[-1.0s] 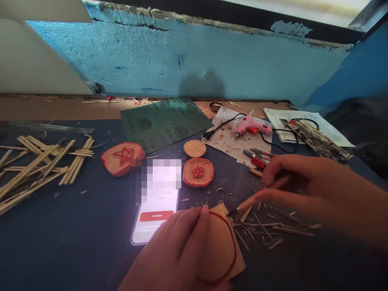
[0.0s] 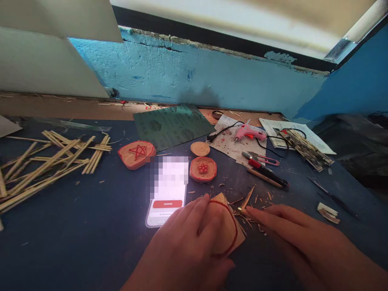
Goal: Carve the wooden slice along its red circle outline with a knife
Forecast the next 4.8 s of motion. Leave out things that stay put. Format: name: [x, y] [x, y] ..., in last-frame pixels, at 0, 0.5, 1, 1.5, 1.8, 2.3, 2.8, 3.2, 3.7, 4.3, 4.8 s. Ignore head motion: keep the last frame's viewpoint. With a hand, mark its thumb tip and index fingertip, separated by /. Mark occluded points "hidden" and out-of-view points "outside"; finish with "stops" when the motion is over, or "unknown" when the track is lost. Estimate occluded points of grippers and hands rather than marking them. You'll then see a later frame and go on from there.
wooden-handled carving knife: [250, 215] [246, 216] [240, 195] [248, 202] [241, 216] [236, 213] [243, 218] [240, 219] [242, 210] [236, 217] [229, 209]
left hand: [210, 257]/[222, 217] [209, 254]/[223, 213] [209, 246]/[219, 216] [210, 247]/[220, 213] [208, 246]/[220, 209] [208, 245]/[219, 210] [211, 245]/[219, 213] [209, 244]/[221, 212] [213, 243]/[219, 214] [210, 241]/[222, 210] [208, 242]/[228, 213]
right hand: [275, 233]/[236, 226] [265, 248]/[241, 237] [257, 217]/[234, 197] [269, 222]/[244, 204] [265, 234]/[238, 219] [264, 246]/[232, 213] [271, 239]/[240, 216] [272, 248]/[237, 215] [266, 228]/[241, 208] [266, 247]/[234, 211] [250, 236]/[227, 204]

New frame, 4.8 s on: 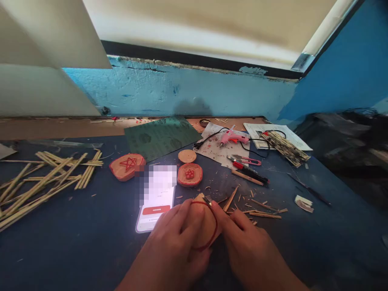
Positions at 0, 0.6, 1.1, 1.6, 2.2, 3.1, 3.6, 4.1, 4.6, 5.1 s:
wooden-handled carving knife: [213, 209] [209, 200] [215, 210] [217, 213] [219, 213] [219, 213] [213, 196] [220, 213] [220, 200] [219, 217]
right hand: [232, 232]/[211, 205] [225, 219]/[209, 198] [234, 226]/[212, 208] [237, 228]/[216, 212] [236, 228]/[219, 211] [242, 238]/[217, 212] [227, 210]/[210, 196] [237, 228]/[215, 211] [233, 214]/[216, 199] [243, 235]/[217, 215]

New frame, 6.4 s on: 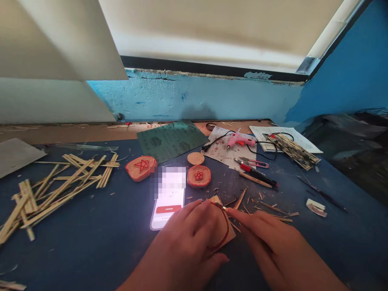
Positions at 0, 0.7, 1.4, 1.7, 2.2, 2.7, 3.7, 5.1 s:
wooden-handled carving knife: [229, 212] [225, 213] [221, 209] [220, 205] [223, 212] [224, 202] [277, 228] [219, 166]
left hand: [210, 252]/[219, 220] [200, 247]/[213, 211] [198, 244]/[218, 214] [200, 245]/[219, 214] [202, 245]/[219, 216] [203, 248]/[217, 219] [214, 257]/[207, 201] [209, 243]/[222, 202]
right hand: [250, 231]/[226, 218] [248, 237]/[222, 219] [245, 240]/[218, 212] [239, 227]/[217, 206] [245, 242]/[218, 220] [239, 219]/[217, 205] [273, 231]/[271, 230] [215, 166]/[210, 155]

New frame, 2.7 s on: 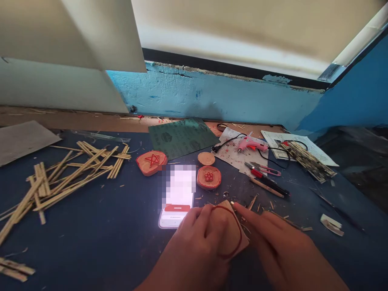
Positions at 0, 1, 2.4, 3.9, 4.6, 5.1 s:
square wooden slice with red circle outline: [224, 231] [218, 231] [219, 227] [217, 221] stops
wooden-handled carving knife: [236, 208] [293, 243] [232, 170] [237, 188] [221, 180] [228, 185]
left hand: [211, 254]/[227, 225] [223, 265]/[217, 205] [219, 249]/[236, 209] [222, 242]/[223, 202] [218, 243]/[220, 198] [218, 244]/[219, 198]
right hand: [252, 228]/[229, 210] [289, 246]/[284, 244] [228, 169]/[223, 157] [237, 160]/[233, 175] [222, 167]/[216, 169] [230, 159]/[223, 163]

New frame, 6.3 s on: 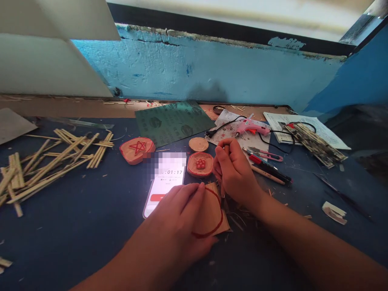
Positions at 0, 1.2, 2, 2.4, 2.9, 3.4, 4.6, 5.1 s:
wooden-handled carving knife: [224, 173] [225, 173] [224, 178] [224, 178] [222, 179] [218, 178] [221, 179] [220, 181]

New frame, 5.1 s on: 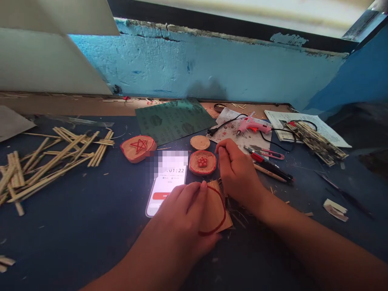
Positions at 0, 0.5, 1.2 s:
wooden-handled carving knife: [222, 179] [228, 184] [225, 187]

